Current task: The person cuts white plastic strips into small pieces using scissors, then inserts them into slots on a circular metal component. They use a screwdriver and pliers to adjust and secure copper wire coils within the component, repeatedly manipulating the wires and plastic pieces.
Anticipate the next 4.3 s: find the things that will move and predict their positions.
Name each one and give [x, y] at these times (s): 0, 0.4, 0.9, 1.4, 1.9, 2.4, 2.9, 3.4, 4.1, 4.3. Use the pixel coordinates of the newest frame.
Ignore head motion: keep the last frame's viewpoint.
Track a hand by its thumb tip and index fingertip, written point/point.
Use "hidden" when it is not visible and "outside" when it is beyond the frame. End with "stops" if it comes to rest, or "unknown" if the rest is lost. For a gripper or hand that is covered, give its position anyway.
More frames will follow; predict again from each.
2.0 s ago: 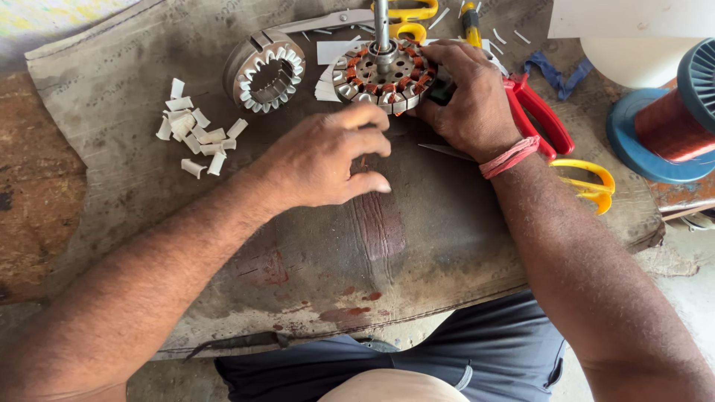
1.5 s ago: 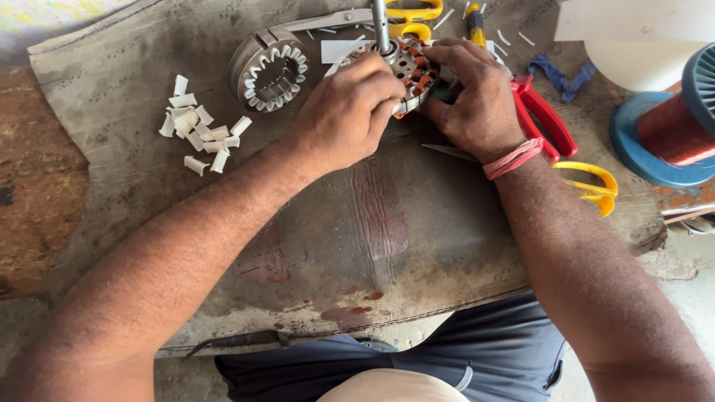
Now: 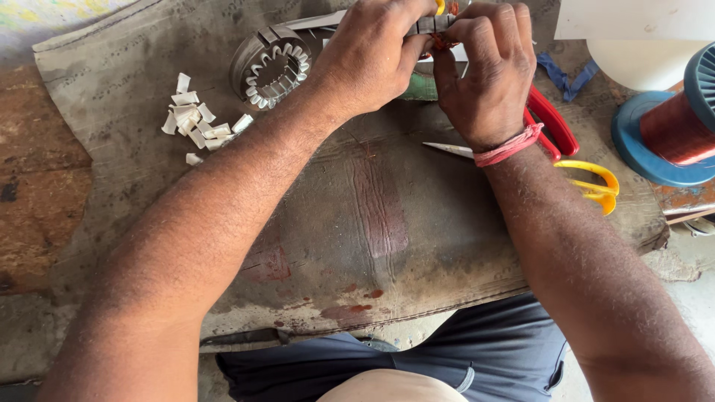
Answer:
copper-wound stator with steel shaft: [411, 25] [413, 24] [412, 34] [406, 35] [397, 88] stops
small bundle of copper wire: [440, 42] [438, 41] [445, 57] [534, 30] [523, 32] [471, 77] [469, 73] [464, 84] [462, 76] [457, 66]
left hand: [428, 37]/[433, 8] [431, 38]/[436, 3] [429, 50]/[430, 14] [421, 50]/[420, 21] [404, 152]/[411, 114] [387, 126]/[378, 141] [461, 72]/[455, 81] [453, 93]/[445, 97] [472, 86]/[444, 83] [452, 69]/[440, 67]
right hand: [451, 53]/[456, 39] [447, 47]/[454, 46] [459, 71]/[465, 66] [546, 42]/[550, 49] [522, 40]/[537, 53] [484, 79]/[496, 78] [471, 72]/[481, 76] [464, 93]/[479, 83] [466, 74]/[478, 79] [457, 82]/[470, 77]

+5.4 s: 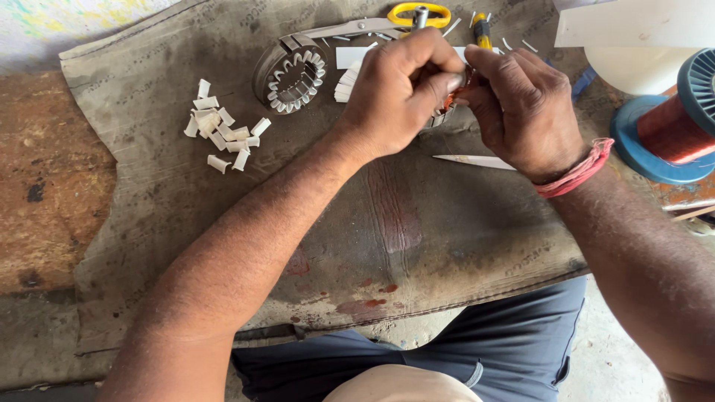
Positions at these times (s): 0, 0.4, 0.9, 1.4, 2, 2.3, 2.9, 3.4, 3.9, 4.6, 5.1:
small bundle of copper wire: [469, 78] [464, 89] hidden hidden hidden [470, 80] [480, 92] [470, 79] [480, 120] hidden hidden
left hand: [458, 76]/[451, 74] [471, 102]/[461, 80] [465, 102]/[456, 101] [459, 82]/[451, 83] [467, 91]/[460, 93] [455, 82]/[446, 84] [464, 80]/[454, 83] [463, 81]/[454, 79] [459, 98]/[450, 78] [427, 42]/[397, 6] [436, 24]/[417, 29]
right hand: [462, 92]/[476, 75] [477, 93]/[480, 85] [477, 106]/[484, 90] [455, 112]/[473, 66] [494, 74]/[478, 110] [463, 128]/[494, 60] [478, 90]/[480, 91] [479, 79]/[481, 63] [496, 117]/[509, 118] [472, 372]/[476, 367] [459, 131]/[456, 124]

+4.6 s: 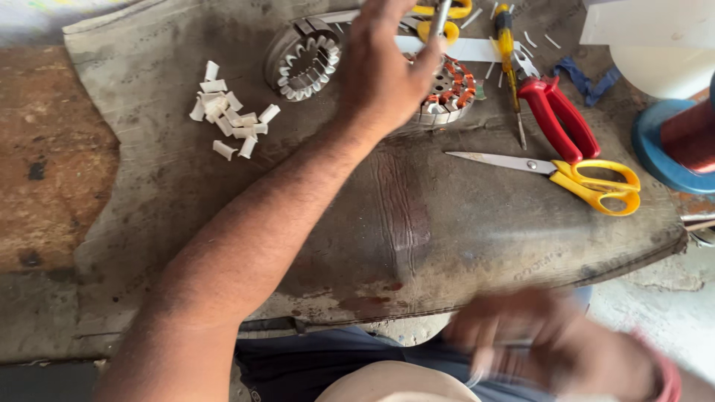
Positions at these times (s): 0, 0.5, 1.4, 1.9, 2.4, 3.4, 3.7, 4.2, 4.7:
copper-wound stator with steel shaft: [428, 86] [426, 86] [429, 71] [429, 70] [424, 69] [426, 73] [423, 75] [431, 75] [429, 73]
red-handled pliers: [550, 109] [550, 109] [550, 109] [550, 109] [550, 109] [550, 109] [545, 100] [580, 73] [566, 68]
left hand: [443, 36]/outside [451, 18]/[430, 24] [441, 16]/[429, 28] [442, 16]/[426, 22] [440, 19]/[423, 19] [439, 18]/[420, 18] [441, 28]/[425, 16] [456, 24]/[442, 33] [461, 20]/[439, 29]
right hand: [481, 371]/[485, 367] [471, 128]/[469, 121] [498, 64]/[497, 64] [513, 37]/[512, 45] [480, 85]/[503, 89] [475, 136]/[492, 138] [521, 119]/[568, 99] [577, 93]/[583, 104] unknown

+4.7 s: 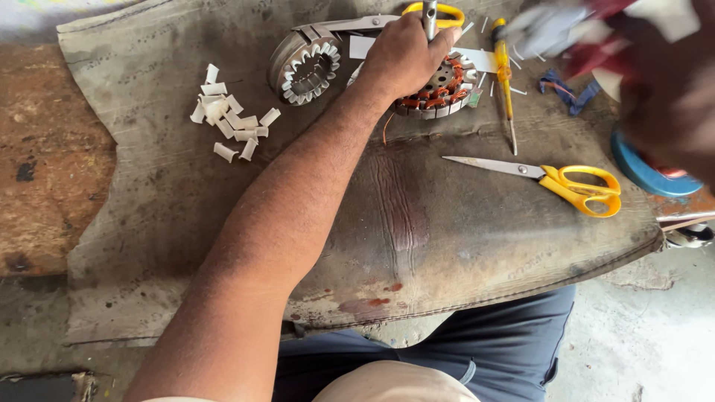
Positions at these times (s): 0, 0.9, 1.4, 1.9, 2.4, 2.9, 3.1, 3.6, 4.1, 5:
copper-wound stator with steel shaft: [425, 79] [424, 80] [421, 77] [423, 80] [420, 81] [417, 81] [416, 58] [423, 47] [420, 51] [421, 54]
red-handled pliers: [553, 78] [526, 66] [523, 73] [527, 86] [520, 106] [516, 136] [512, 140] [514, 133] [505, 128] [503, 120]
left hand: [455, 31]/[433, 39] [448, 31]/[425, 28] [447, 31]/[421, 22] [446, 33]/[421, 28] [442, 31]/[420, 33] [443, 27]/[436, 49] [444, 10]/[436, 29] [455, 5]/[444, 13] [442, 7]/[432, 24] [450, 12]/[437, 23]

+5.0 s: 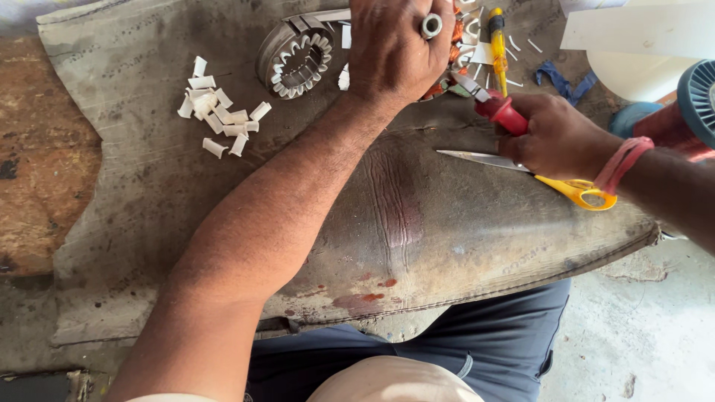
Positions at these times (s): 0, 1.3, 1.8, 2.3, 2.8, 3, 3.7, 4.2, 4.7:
red-handled pliers: [504, 114] [525, 115] [522, 118] [526, 117] [519, 118] [521, 116] [524, 118] [514, 121] [506, 117]
left hand: outside/[437, 11] outside/[413, 14] outside/[416, 18] outside/[428, 16] outside/[421, 25] outside/[415, 34] outside/[423, 26] [443, 7]/[434, 23] [442, 7]/[441, 5]
right hand: [499, 145]/[500, 132] [511, 136]/[500, 133] [509, 142]/[502, 136] [504, 152]/[516, 120] [503, 147]/[509, 120] [506, 140]/[523, 102] [514, 146]/[504, 135] [494, 155]/[517, 131] [499, 147]/[507, 132]

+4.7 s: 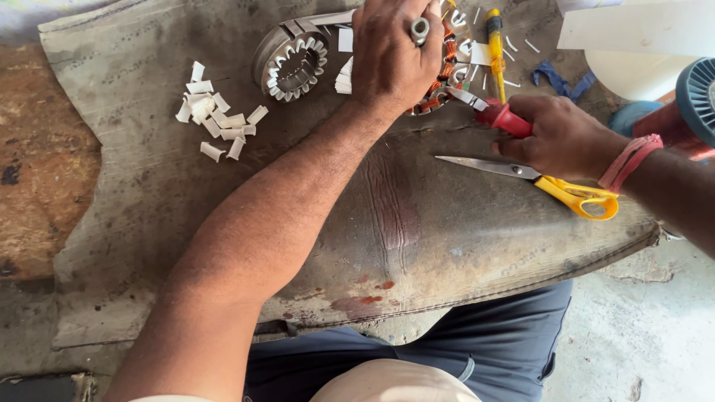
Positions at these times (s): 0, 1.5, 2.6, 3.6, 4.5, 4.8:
copper-wound stator with steel shaft: [414, 56] [412, 77] stops
red-handled pliers: [504, 118] [549, 92] [529, 111] [501, 138] [496, 141] [495, 138]
left hand: [438, 10]/[437, 8] [458, 128]/[435, 104] [440, 107]/[434, 97] stops
right hand: [498, 148]/[505, 132] [535, 109]/[547, 108] [516, 152]/[526, 119] [511, 146]/[491, 146] [474, 170]/[489, 170] [475, 175]/[497, 174]

